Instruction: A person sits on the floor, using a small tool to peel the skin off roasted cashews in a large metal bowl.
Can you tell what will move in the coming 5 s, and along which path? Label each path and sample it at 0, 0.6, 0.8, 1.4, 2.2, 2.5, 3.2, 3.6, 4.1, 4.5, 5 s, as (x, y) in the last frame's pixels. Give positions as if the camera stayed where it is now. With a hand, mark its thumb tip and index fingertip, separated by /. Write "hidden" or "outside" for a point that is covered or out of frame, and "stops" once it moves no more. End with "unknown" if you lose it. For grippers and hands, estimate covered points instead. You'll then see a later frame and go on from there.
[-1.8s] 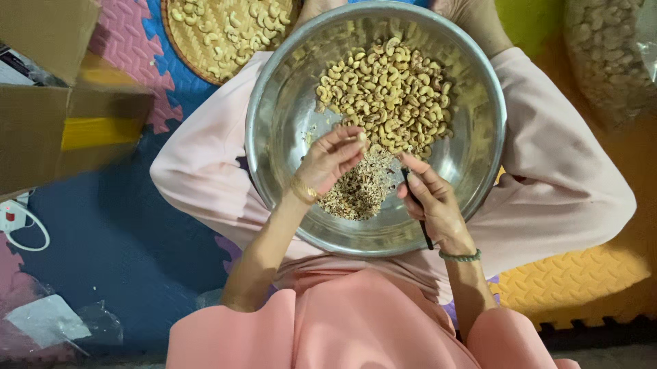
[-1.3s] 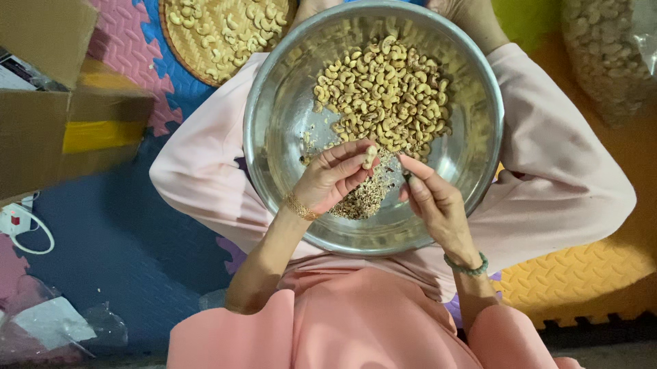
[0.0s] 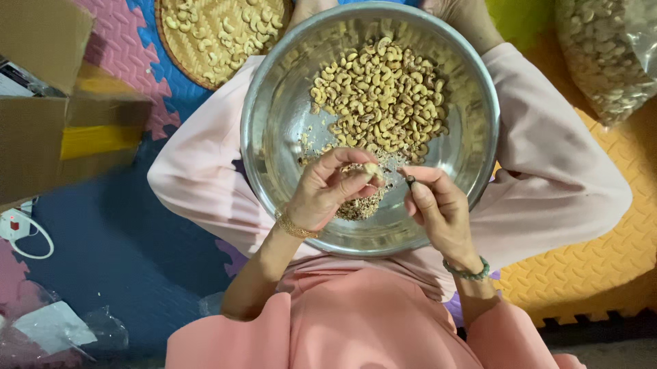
small black-handled peeling knife: (409, 180) (398, 189) (396, 189) (393, 187) (394, 191) (390, 186) (397, 181) (393, 183) (397, 188) (389, 187) (383, 187)
whole pale cashew: (373, 170) (376, 168) (375, 166) (379, 169) (379, 171) (380, 170) (377, 166) (371, 166) (362, 161) (368, 164) (366, 168)
left hand: (364, 179)/(369, 161) (364, 175)/(373, 153) (366, 175)/(376, 149) (366, 177)/(378, 158) (369, 178)/(378, 157) (369, 178)/(378, 157) (365, 175)/(373, 150) (360, 173)/(372, 148) (359, 170)/(371, 146) (360, 168)/(367, 149) (360, 166)/(362, 153)
right hand: (418, 186)/(403, 170) (408, 195)/(400, 168) (404, 198)/(395, 170) (400, 195)/(391, 165) (400, 199)/(390, 167) (399, 196)/(394, 170) (404, 187)/(391, 162) (398, 191)/(386, 164) (404, 196)/(391, 172) (395, 196)/(383, 167) (391, 196)/(381, 169)

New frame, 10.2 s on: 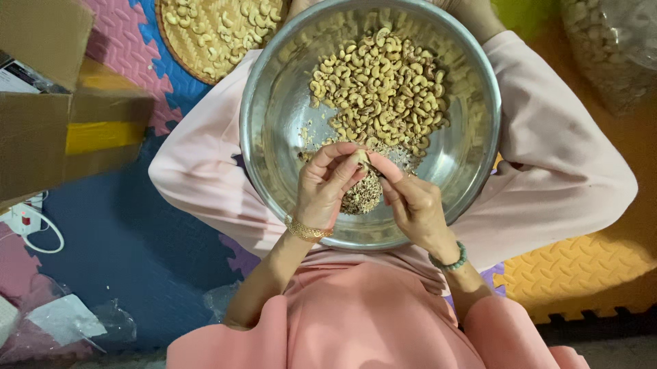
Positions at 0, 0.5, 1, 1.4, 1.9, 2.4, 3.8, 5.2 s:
small black-handled peeling knife: (377, 172) (386, 169) (385, 175) (374, 174) (385, 174) (379, 190) (386, 179) (380, 156)
whole pale cashew: (362, 158) (364, 163) (359, 160) (361, 164) (364, 165) (360, 162) (350, 154) hidden
left hand: (354, 160)/(355, 149) (352, 164)/(354, 152) (351, 159)/(355, 144) (353, 162)/(358, 150) (356, 166)/(359, 152) (351, 159)/(357, 153) (346, 159)/(351, 140) (325, 150)/(327, 143)
right hand: (385, 183)/(374, 156) (393, 172)/(377, 151) (390, 183)/(385, 153) (382, 182)/(371, 156) (392, 181)/(379, 156) (384, 198)/(370, 174) (393, 182)/(379, 157) (367, 157)/(364, 157)

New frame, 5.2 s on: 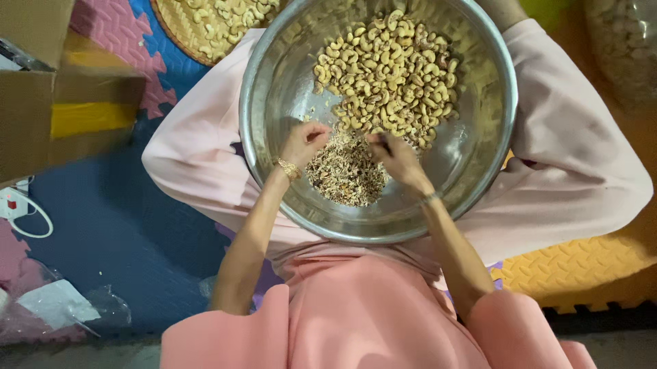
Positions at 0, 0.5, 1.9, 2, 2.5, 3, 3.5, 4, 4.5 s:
small black-handled peeling knife: (386, 147) (400, 103) (417, 177) (412, 185) (415, 193) (413, 159) (395, 154) (401, 155) (395, 166)
small brownish cashew piece: hidden hidden hidden hidden hidden (322, 102) (368, 140) (379, 148) (376, 156)
left hand: (329, 138)/(331, 131) (322, 134)/(321, 126) (347, 140)/(349, 131) (348, 138)/(344, 132) (360, 116)/(359, 117) (323, 104)/(327, 100) (364, 146)/(370, 121) (370, 157)/(378, 139) (365, 158)/(376, 139)
right hand: (373, 147)/(370, 147) (390, 110)/(392, 106) (389, 169)/(367, 166) (384, 183)/(367, 183) (401, 186)/(387, 183) (409, 169)/(401, 150) (402, 160)/(388, 132) (406, 163)/(396, 134) (404, 173)/(392, 147)

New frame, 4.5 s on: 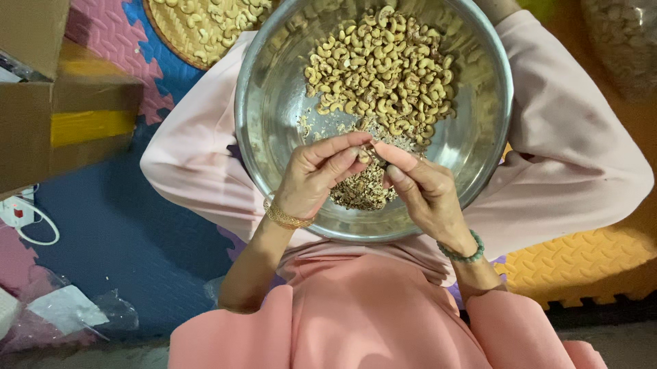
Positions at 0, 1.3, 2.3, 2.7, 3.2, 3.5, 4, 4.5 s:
small brownish cashew piece: (364, 155) (373, 152) (376, 150) (374, 148) (375, 156) (375, 154) (375, 159) (382, 153)
left hand: (354, 157)/(364, 137) (361, 153)/(361, 142) (367, 153)/(368, 145) (364, 151)/(366, 141) (366, 153)/(368, 143) (365, 157)/(365, 147) (367, 163)/(366, 151) (374, 157)/(376, 144)
right hand: (393, 170)/(380, 145) (394, 179)/(382, 154) (390, 177)/(381, 154) (403, 172)/(394, 149) (393, 181)/(387, 154) (390, 182)/(384, 161) (393, 181)/(382, 163) (396, 177)/(389, 154)

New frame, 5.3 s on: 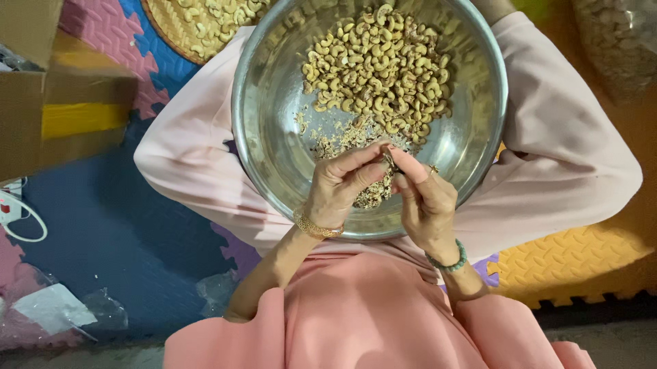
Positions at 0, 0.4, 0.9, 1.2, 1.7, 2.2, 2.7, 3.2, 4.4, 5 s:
small black-handled peeling knife: (395, 170) (396, 171) (398, 179) (391, 186) (389, 185) (388, 186) (407, 180) (390, 175) (385, 179) (390, 174)
small brownish cashew piece: (385, 153) (385, 157) (383, 163) (378, 171) (377, 174) (376, 177) (372, 175) (363, 162) (371, 167) (365, 160)
left hand: (378, 169)/(382, 145) (375, 173)/(386, 148) (375, 182)/(385, 153) (373, 183)/(381, 155) (375, 186)/(379, 160) (375, 191)/(381, 164) (367, 184)/(380, 162) (352, 168)/(366, 151) (360, 173)/(364, 163) (359, 171)/(368, 158)
right hand: (400, 175)/(394, 150) (401, 175)/(390, 153) (402, 183)/(392, 158) (401, 194)/(388, 170) (400, 194)/(388, 172) (396, 191)/(385, 172) (414, 183)/(397, 165) (398, 181)/(383, 152) (395, 186)/(383, 163) (401, 176)/(381, 163)

